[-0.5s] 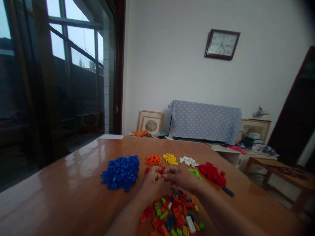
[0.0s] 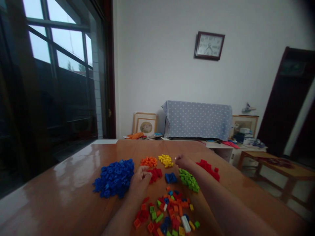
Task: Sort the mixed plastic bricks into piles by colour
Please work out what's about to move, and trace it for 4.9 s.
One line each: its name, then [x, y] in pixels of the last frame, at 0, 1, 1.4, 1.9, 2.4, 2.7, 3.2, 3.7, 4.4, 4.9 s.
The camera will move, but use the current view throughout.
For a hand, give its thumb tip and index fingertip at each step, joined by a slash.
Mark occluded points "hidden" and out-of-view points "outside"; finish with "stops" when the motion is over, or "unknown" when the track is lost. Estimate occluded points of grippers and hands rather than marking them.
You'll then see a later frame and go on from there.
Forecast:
dark teal brick: [177, 192] [177, 192] [177, 192] [177, 192] [177, 192] [177, 192] [177, 192] [177, 192] [177, 189] [197, 187]
left hand: [152, 173]/[149, 169] [152, 173]/[151, 171] [152, 174]/[152, 171] [150, 175]/[149, 173] [151, 177]/[151, 176] stops

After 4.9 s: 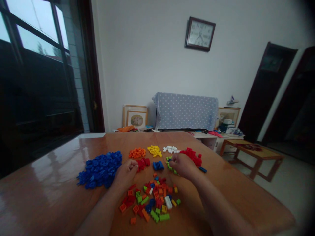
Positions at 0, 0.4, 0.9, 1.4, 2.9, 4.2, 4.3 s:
long white brick: [168, 203] [168, 203] [168, 203] [168, 203] [168, 203] [170, 180] [169, 179]
dark teal brick: [181, 172] [197, 169] [197, 170] [193, 171] stops
long narrow yellow brick: [174, 203] [174, 203] [174, 203] [174, 203] [174, 203] [174, 203] [178, 210]
left hand: [138, 166]/[138, 167] [140, 167]/[139, 167] [140, 167]/[139, 167] [140, 167]/[139, 168] [140, 168]/[140, 169] [142, 170]/[142, 171] [145, 172]/[146, 172]
right hand: [172, 163]/[174, 166] [199, 171]/[201, 176] [202, 169]/[202, 172] [204, 169]/[203, 174] [197, 170]/[196, 170] [171, 187]/[171, 182] [169, 185]/[170, 180]

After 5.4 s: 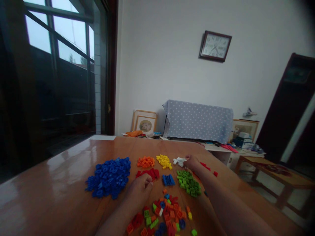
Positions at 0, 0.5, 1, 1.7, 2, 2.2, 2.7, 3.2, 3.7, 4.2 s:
small yellow brick: [190, 216] [190, 216] [190, 216] [190, 216] [190, 216] [189, 215] [188, 207] [190, 209] [190, 203] [171, 168]
small lime green brick: [194, 232] [194, 232] [194, 232] [194, 232] [194, 232] [189, 224] [186, 223] stops
left hand: [151, 183]/[152, 185] [152, 183]/[152, 186] [151, 183]/[152, 185] [152, 183]/[152, 184] [151, 187]/[152, 187] [151, 187]/[151, 188] [153, 188]/[154, 188] [156, 190]/[156, 190] [159, 192]/[160, 192] [152, 184]/[152, 185]

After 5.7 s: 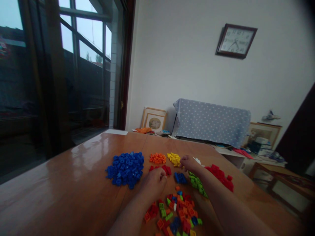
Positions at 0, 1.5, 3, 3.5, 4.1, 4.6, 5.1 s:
square yellow brick: [193, 233] [193, 233] [193, 233] [193, 233] [193, 233] [194, 235] [195, 204]
right hand: [179, 161]/[179, 163] [189, 177]/[188, 176] [180, 163]/[182, 161] [177, 165]/[178, 165] [189, 184]/[186, 183] outside [199, 207]/[200, 207]

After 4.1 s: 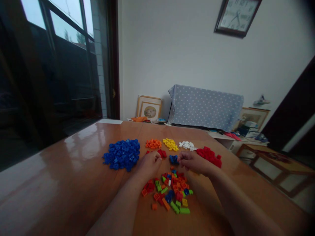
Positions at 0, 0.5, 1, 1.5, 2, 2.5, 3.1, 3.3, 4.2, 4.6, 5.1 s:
square yellow brick: [185, 203] [185, 203] [186, 179] [180, 151] [175, 149] hidden hidden hidden hidden hidden hidden
red brick: hidden hidden [175, 198] [175, 198] [175, 198] [175, 198] [175, 198] [175, 198] [212, 154] stops
left hand: [160, 160]/[161, 161] [162, 161]/[161, 162] [161, 161]/[161, 162] [159, 160]/[159, 162] [158, 159]/[159, 160] [159, 159]/[159, 160] [160, 160]/[160, 161] [162, 161]/[161, 162] [159, 160]/[159, 162] [156, 158]/[156, 160] [152, 160]/[153, 161]
right hand: [182, 164]/[179, 163] [189, 206]/[190, 204] [190, 181]/[190, 181] [182, 151]/[181, 152] [175, 144]/[176, 145] [179, 145]/[178, 145] [183, 182]/[182, 181] [184, 202]/[180, 192] [212, 153]/[211, 152] stops

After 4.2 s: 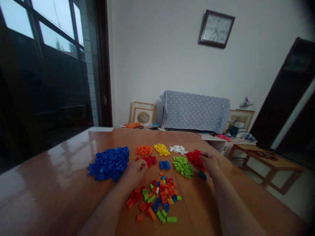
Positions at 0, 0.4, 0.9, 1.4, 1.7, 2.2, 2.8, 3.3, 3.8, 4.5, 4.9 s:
left hand: [147, 168]/[147, 169] [143, 166]/[144, 167] [140, 168]/[141, 169] [137, 178]/[140, 179] [140, 184]/[141, 183] [138, 185]/[139, 184] [141, 169]/[141, 169] [135, 172]/[138, 170] [141, 173]/[142, 172] [150, 187]/[151, 185] [150, 188]/[150, 187]

